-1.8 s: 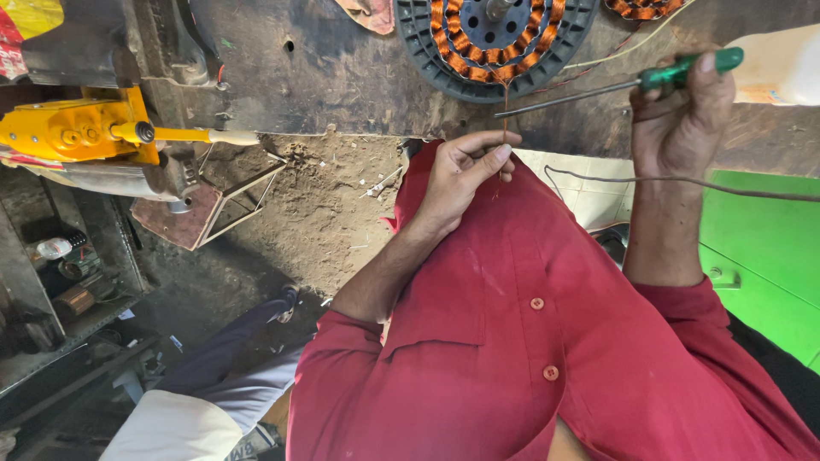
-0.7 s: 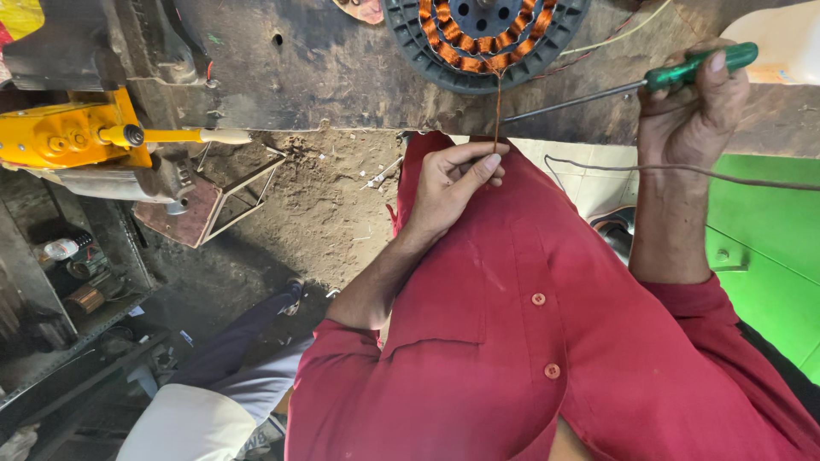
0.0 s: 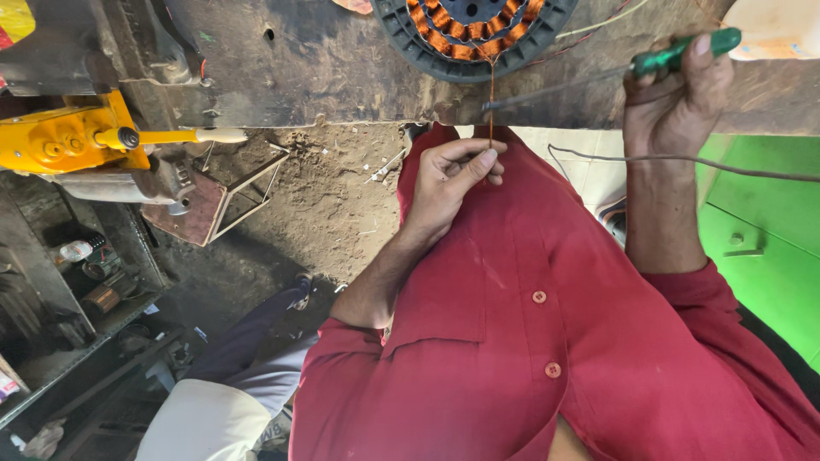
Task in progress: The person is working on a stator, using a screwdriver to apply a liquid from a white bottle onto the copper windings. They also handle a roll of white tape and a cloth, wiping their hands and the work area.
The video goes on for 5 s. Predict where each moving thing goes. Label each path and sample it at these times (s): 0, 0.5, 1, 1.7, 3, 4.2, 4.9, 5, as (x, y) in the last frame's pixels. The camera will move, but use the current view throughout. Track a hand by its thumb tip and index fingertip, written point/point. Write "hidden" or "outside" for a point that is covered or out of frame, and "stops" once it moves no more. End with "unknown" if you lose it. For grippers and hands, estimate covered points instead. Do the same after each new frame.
green-handled screwdriver: (620, 70) (623, 54) (636, 90) (628, 99) (631, 100) (621, 105) (620, 98) (614, 108)
right hand: (702, 44)/(681, 53) (706, 32)/(684, 43) (716, 66)/(704, 70) (708, 79)/(689, 90) (711, 83)/(693, 90) (700, 81)/(684, 92) (701, 82)/(688, 91) (695, 88)/(684, 94)

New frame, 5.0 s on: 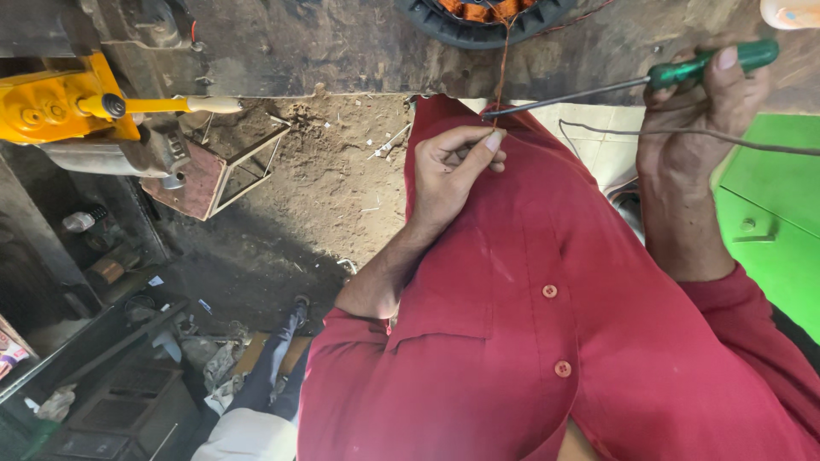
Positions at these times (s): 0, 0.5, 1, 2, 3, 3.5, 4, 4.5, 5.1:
green-handled screwdriver: (637, 82) (656, 81) (664, 30) (667, 30) (662, 52) (650, 81) (620, 91) (625, 98) (636, 83)
left hand: (492, 142)/(501, 132) (495, 145)/(503, 134) (493, 146)/(502, 136) (499, 151)/(506, 140) (500, 154)/(510, 148) (496, 152)/(507, 145) (492, 152)/(503, 146) stops
right hand: (731, 59)/(717, 66) (748, 56)/(730, 66) (764, 8)/(747, 12) (764, 10)/(747, 19) (748, 30)/(729, 43) (735, 62)/(719, 72) (700, 67)/(689, 72) (711, 73)/(701, 76) (721, 59)/(717, 66)

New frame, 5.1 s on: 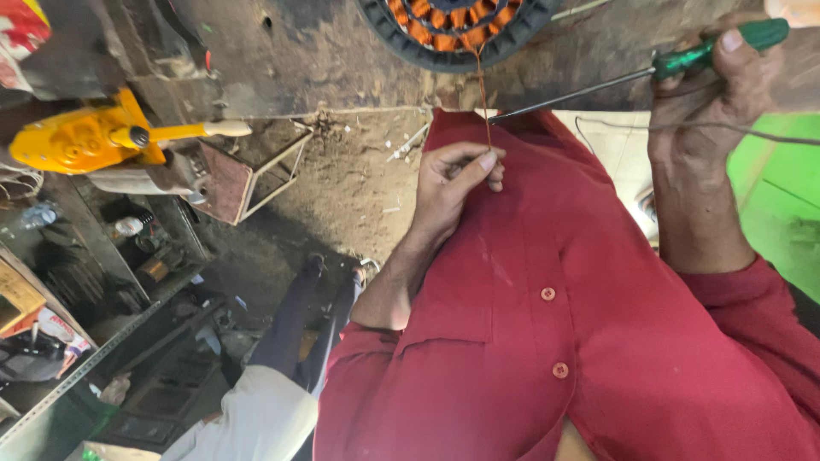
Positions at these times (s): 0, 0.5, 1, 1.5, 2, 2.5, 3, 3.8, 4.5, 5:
green-handled screwdriver: (642, 73) (799, 30) outside outside outside outside outside outside (661, 16) (641, 20)
copper-wound stator: (455, 9) outside outside outside outside stops
left hand: (490, 158)/(500, 153) outside outside outside outside outside outside outside (471, 111)/(482, 100) (475, 126)/(485, 115)
right hand: (732, 42)/(730, 49) outside outside outside outside outside outside outside outside outside/(740, 2)

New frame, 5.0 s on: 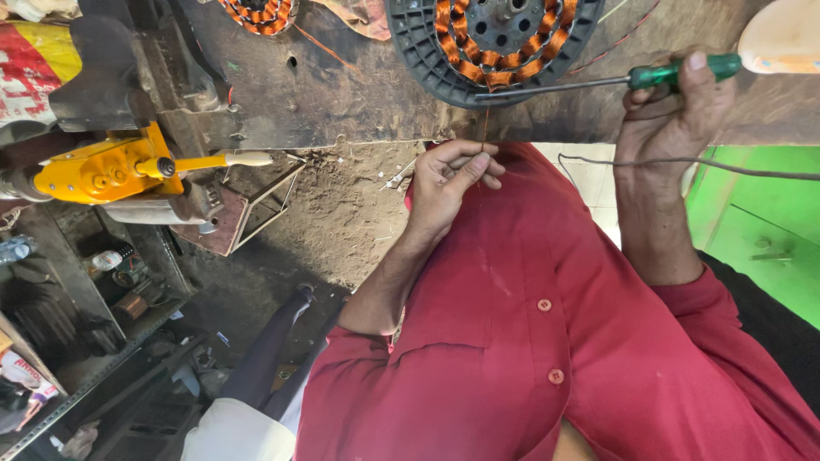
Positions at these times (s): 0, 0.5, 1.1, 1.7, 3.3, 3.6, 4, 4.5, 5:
green-handled screwdriver: (618, 81) (622, 85) (643, 98) (614, 104) (780, 171) outside outside outside outside
white plastic bottle: (783, 37) (783, 37) (783, 37) (783, 37) (783, 37) (783, 37) (818, 63) outside outside
left hand: (486, 158)/(494, 149) (489, 159)/(498, 149) (488, 162)/(500, 156) (477, 157)/(492, 154) (473, 153)/(515, 165) (600, 160)/(604, 128) outside outside outside
right hand: (702, 60)/(690, 72) (709, 63)/(689, 79) (725, 92)/(720, 98) (682, 129)/(697, 102) outside unknown

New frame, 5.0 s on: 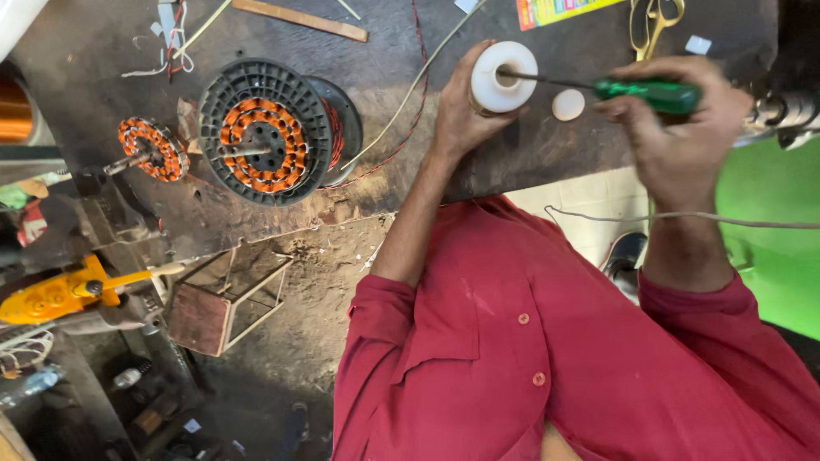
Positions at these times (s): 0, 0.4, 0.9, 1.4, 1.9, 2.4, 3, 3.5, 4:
green-handled screwdriver: (589, 87) (625, 84) (741, 62) (586, 126) (466, 177) (450, 183) (440, 183) (453, 183) (458, 186)
left hand: (523, 111)/(486, 43) (478, 144)/(444, 93) (332, 219)/(355, 206) (377, 208)/(388, 190) (351, 252)/(366, 243) (342, 260)/(357, 255) (345, 261)/(357, 255) (349, 261)/(359, 256) (347, 269)/(355, 265)
right hand: (618, 86)/(630, 73) (688, 83)/(699, 72) (814, 90)/(791, 81) (652, 138)/(628, 143) (515, 156)/(506, 168) (489, 156)/(487, 170) (479, 158)/(480, 173) (493, 158)/(494, 171) (496, 168)/(498, 165)

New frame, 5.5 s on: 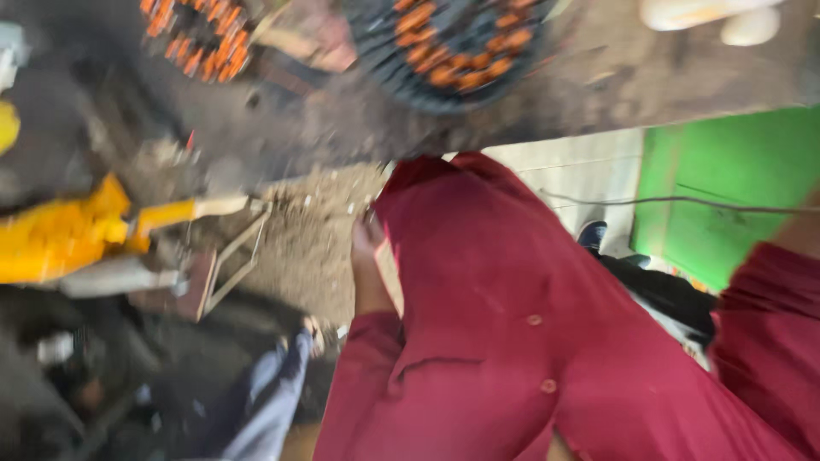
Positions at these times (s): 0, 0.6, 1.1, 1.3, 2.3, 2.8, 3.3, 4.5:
stained cloth rag: (307, 35) hidden hidden hidden hidden hidden hidden (407, 206)
left hand: (363, 203)/(377, 194) (328, 226)/(354, 209) (324, 231)/(352, 201) (341, 224)/(362, 202) (370, 221)/(374, 206) (347, 219)/(350, 196) (348, 216)/(349, 195) (344, 226)/(345, 211)
right hand: (807, 65)/(799, 61) (451, 225)/(448, 206) (392, 228)/(379, 205) (398, 211)/(388, 203) (412, 221)/(406, 214) (347, 20)/(353, 11) unknown

